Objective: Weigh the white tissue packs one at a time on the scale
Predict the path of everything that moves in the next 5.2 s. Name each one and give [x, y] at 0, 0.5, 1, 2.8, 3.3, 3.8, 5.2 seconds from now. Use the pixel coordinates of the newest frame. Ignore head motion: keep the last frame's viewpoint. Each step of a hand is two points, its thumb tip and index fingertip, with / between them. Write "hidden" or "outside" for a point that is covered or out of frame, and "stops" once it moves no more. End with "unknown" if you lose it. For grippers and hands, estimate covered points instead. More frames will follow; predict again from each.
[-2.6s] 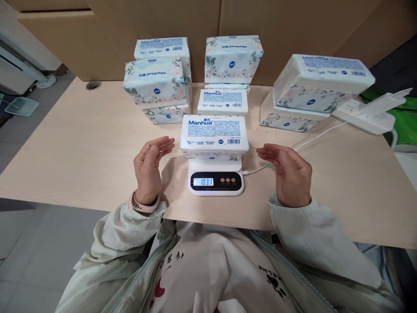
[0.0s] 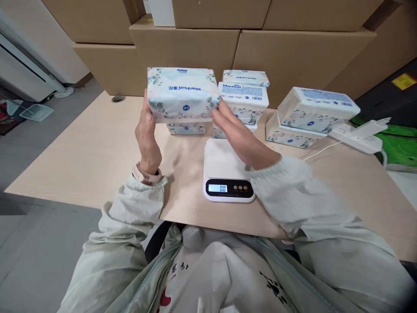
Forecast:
white Manhua tissue pack: [182, 94] [232, 145] [233, 146] [224, 145] [237, 129] [290, 144] [293, 143]
white Manhua tissue pack: [187, 128] [187, 128] [187, 128] [187, 128] [187, 128] [187, 128] [188, 115]
left hand: [153, 115]/[158, 94] [200, 158]/[205, 144] [190, 146]/[198, 142] [193, 147]/[201, 135] [206, 152]/[203, 124] [277, 146]/[276, 141] [152, 121]/[163, 120]
right hand: [211, 108]/[205, 91] [258, 174]/[261, 145] [293, 164]/[290, 150] [251, 160]/[247, 139] [246, 163]/[266, 119] [296, 157]/[311, 139] unknown

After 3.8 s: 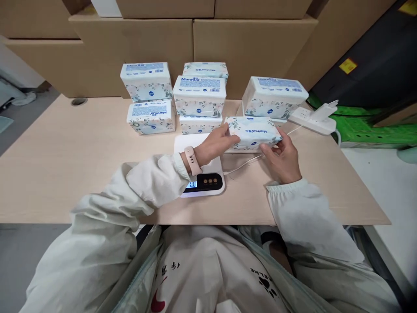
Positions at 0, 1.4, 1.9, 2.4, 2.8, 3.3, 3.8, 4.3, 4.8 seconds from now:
white Manhua tissue pack: [151, 116] [143, 114] [199, 140] stops
left hand: [239, 137]/[237, 132] [95, 123]/[115, 122] [164, 155]/[169, 142] [148, 145]/[159, 145] [143, 146]/[154, 156] [143, 146]/[153, 158] [142, 144]/[152, 160] [141, 144]/[150, 163] [141, 144]/[148, 164]

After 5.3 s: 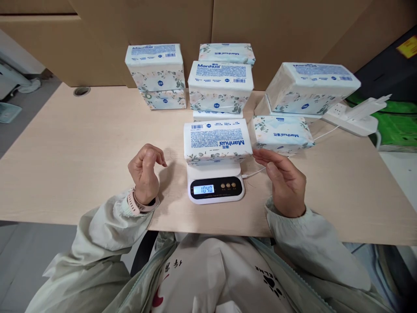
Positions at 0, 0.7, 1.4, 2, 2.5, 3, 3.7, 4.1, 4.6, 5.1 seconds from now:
white Manhua tissue pack: [217, 142] [217, 142] [316, 113] [303, 116] stops
white Manhua tissue pack: [155, 66] [155, 66] [155, 66] [155, 66] [152, 69] [111, 111] [203, 137] [218, 143] stops
white Manhua tissue pack: [164, 99] [164, 99] [164, 99] [164, 99] [156, 102] [126, 139] [118, 149] stops
left hand: [153, 149]/[161, 168] [161, 147]/[175, 149] [284, 134]/[285, 108] unknown
right hand: [265, 164]/[260, 151] [254, 167]/[256, 144] [317, 134]/[336, 118] [148, 121]/[159, 106] [167, 58]/[187, 75] [116, 112]/[149, 105] [237, 162]/[216, 140] [241, 162]/[230, 143] [262, 158]/[250, 150] [256, 160]/[251, 158]

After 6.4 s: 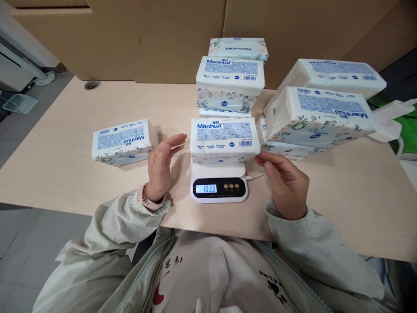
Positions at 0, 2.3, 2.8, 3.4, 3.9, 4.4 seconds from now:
white Manhua tissue pack: [124, 143] [124, 143] [122, 150] [222, 147] stops
left hand: [165, 141]/[182, 137] [112, 101]/[100, 89] [66, 170]/[117, 154] [179, 152]/[195, 134] [148, 139]/[167, 141] [151, 139]/[170, 143]
right hand: [263, 163]/[259, 155] [169, 119]/[165, 99] [136, 148]/[143, 130] [261, 167]/[255, 142] [284, 166]/[269, 151] [287, 166]/[267, 153]

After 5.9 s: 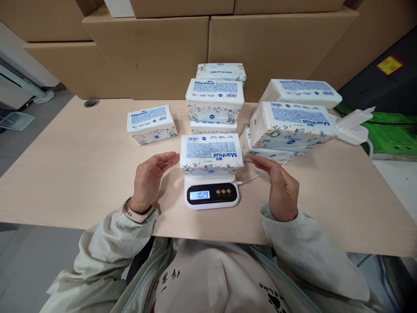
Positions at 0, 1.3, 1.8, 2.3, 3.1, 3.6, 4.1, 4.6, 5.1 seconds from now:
white Manhua tissue pack: [214, 100] [214, 100] [214, 100] [213, 110] [209, 149] stops
white Manhua tissue pack: [211, 154] [144, 98] [150, 91] stops
right hand: [273, 166]/[253, 158] [155, 97]/[165, 86] [202, 131]/[211, 90] [227, 139]/[240, 104] [242, 175]/[246, 150] [244, 175]/[244, 152] [244, 174]/[245, 153] [246, 173]/[246, 154] [246, 173]/[241, 156]

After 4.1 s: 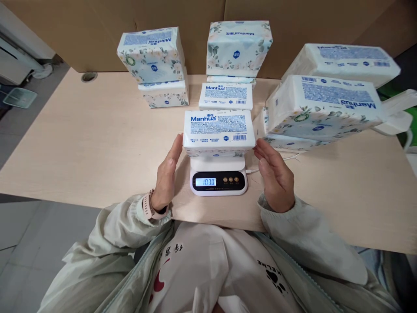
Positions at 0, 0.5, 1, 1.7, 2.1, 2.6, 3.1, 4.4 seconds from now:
white Manhua tissue pack: [218, 133] [218, 133] [218, 133] [218, 133] [218, 133] [218, 133] [218, 133] [141, 114]
left hand: [169, 160]/[180, 134] [168, 160]/[180, 135] [167, 160]/[179, 135] [166, 160]/[179, 135] [167, 160]/[178, 135] [167, 160]/[179, 135] [168, 160]/[179, 135] [122, 118]/[130, 117]
right hand: [256, 163]/[261, 140] [260, 161]/[263, 140] [260, 161]/[255, 142] [260, 162]/[255, 143] [260, 161]/[256, 143] [259, 162]/[256, 143] [258, 162]/[256, 143] [161, 130]/[150, 109]

